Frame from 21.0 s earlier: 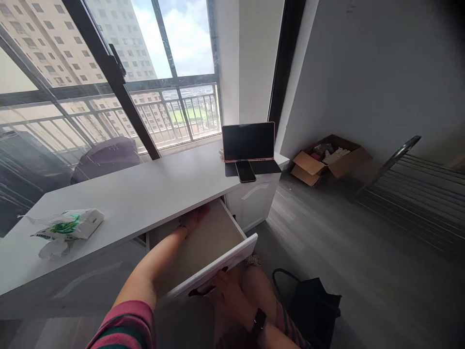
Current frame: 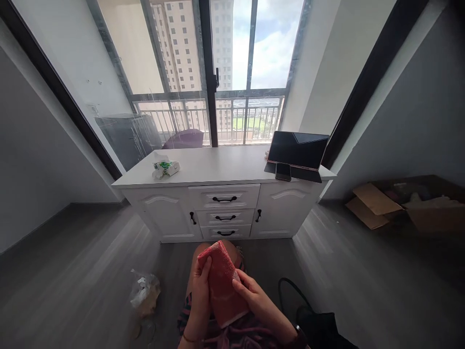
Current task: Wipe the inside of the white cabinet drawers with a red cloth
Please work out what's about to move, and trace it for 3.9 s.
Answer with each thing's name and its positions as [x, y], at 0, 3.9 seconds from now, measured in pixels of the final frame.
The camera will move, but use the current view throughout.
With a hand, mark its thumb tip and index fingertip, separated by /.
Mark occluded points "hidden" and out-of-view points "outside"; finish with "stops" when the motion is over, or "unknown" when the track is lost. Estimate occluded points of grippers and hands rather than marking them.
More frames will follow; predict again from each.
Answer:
red cloth: [222, 282] [262, 208]
left hand: [213, 258]/[213, 255] [222, 214]/[221, 217]
right hand: [232, 281]/[224, 275] [265, 209]/[259, 211]

